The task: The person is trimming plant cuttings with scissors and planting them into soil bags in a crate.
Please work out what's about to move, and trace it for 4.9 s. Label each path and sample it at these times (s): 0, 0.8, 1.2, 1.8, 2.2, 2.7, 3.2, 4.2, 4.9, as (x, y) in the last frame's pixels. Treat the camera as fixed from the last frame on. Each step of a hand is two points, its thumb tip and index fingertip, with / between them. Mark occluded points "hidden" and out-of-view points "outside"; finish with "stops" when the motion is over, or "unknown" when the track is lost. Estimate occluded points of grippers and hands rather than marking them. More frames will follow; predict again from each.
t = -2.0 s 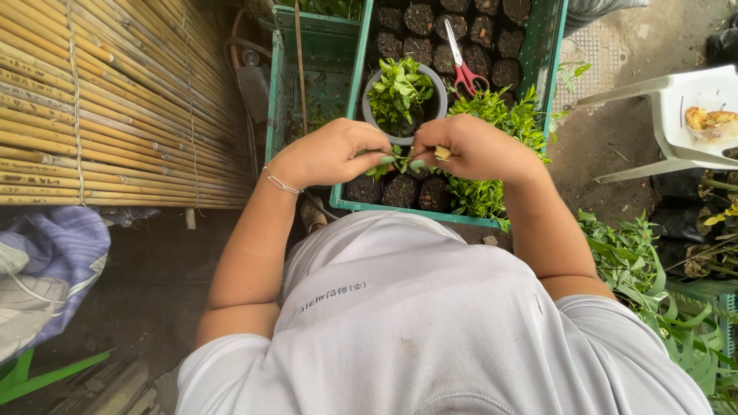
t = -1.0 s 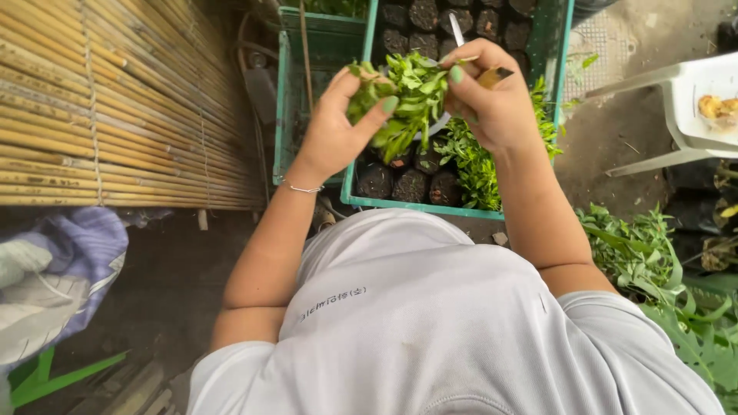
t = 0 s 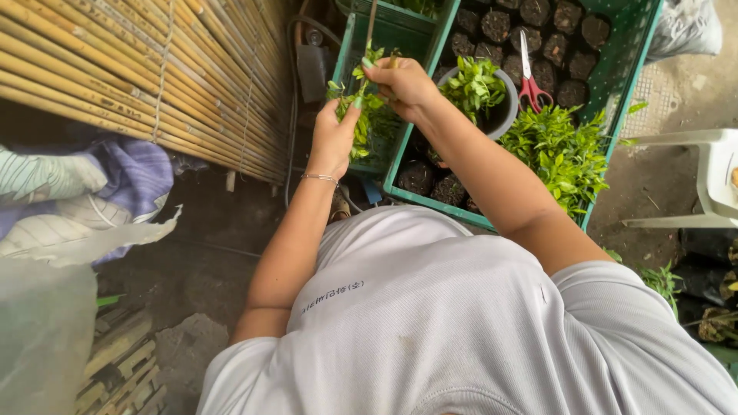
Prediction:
bunch of leafy green cuttings: (357, 113) (351, 118) (367, 106) (408, 78) (395, 100) (365, 103) (375, 102) (365, 130) (363, 136)
short wooden dibber stick: (394, 63) (410, 62) (433, 59) (461, 74) (429, 75) (425, 60) (414, 82) (419, 95) (493, 81)
left hand: (360, 104)/(359, 100) (356, 110)/(357, 104) (370, 92)/(370, 83) (402, 76)/(404, 57) (388, 74)/(393, 63) (349, 84)/(352, 72) (351, 77)/(375, 76) (363, 115)/(370, 83) (368, 116)/(375, 123)
right hand: (366, 67)/(372, 73) (390, 79)/(390, 49) (402, 68)/(403, 64) (426, 84)/(426, 58) (404, 84)/(407, 82) (399, 75)/(393, 59) (384, 92)/(382, 87) (388, 105)/(383, 101) (486, 90)/(492, 76)

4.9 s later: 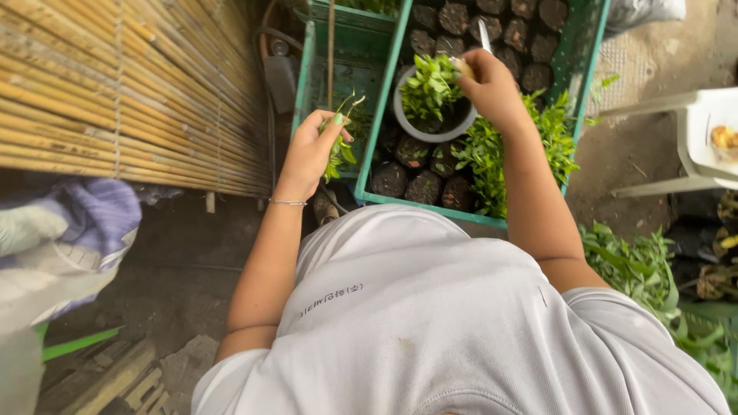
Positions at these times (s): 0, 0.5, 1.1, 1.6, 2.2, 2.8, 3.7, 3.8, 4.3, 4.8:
red-handled scissors: (487, 46) (487, 46) (487, 46) (500, 66) outside (388, 128) (378, 107) (377, 109) (381, 115) (380, 122)
bunch of leafy green cuttings: (337, 141) (390, 147) (395, 129) (382, 131) (346, 120) (336, 100) (342, 116) (343, 119) (337, 130) (335, 135)
short wooden dibber stick: (464, 69) (449, 180) (437, 176) stops
left hand: (339, 120)/(348, 125) (399, 132)/(403, 131) (398, 119)/(401, 131) (380, 118)/(384, 121) (342, 108)/(352, 110) (336, 92)/(343, 96) (345, 114)/(350, 117) (348, 116)/(353, 120) (344, 122)/(356, 140) (341, 129)/(349, 144)
right hand: (457, 80)/(461, 65) (451, 187)/(452, 173) (500, 92)/(507, 92) (504, 90)/(518, 76) (562, 55)/(581, 20) (404, 172)/(390, 133) (389, 138)/(381, 115) (391, 146)/(382, 118) (400, 165)/(390, 119) (400, 153)/(389, 126)

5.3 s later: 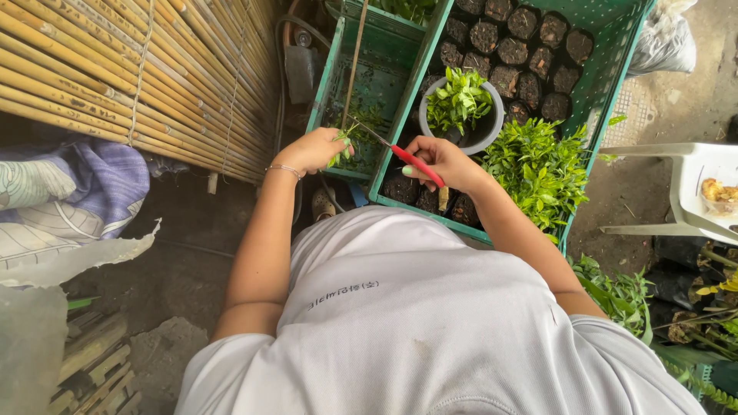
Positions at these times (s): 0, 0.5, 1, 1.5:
red-handled scissors: (392, 148) (391, 153) (394, 145) (547, 43)
bunch of leafy green cuttings: (343, 143) (345, 146) (350, 150) (362, 157)
left hand: (345, 143)/(351, 155) (347, 146)/(351, 153) (355, 152)/(352, 153) (362, 154)/(367, 144)
right hand: (406, 171)/(409, 163) (406, 176)/(406, 169) (407, 174)/(407, 160) (531, 53)/(549, 43)

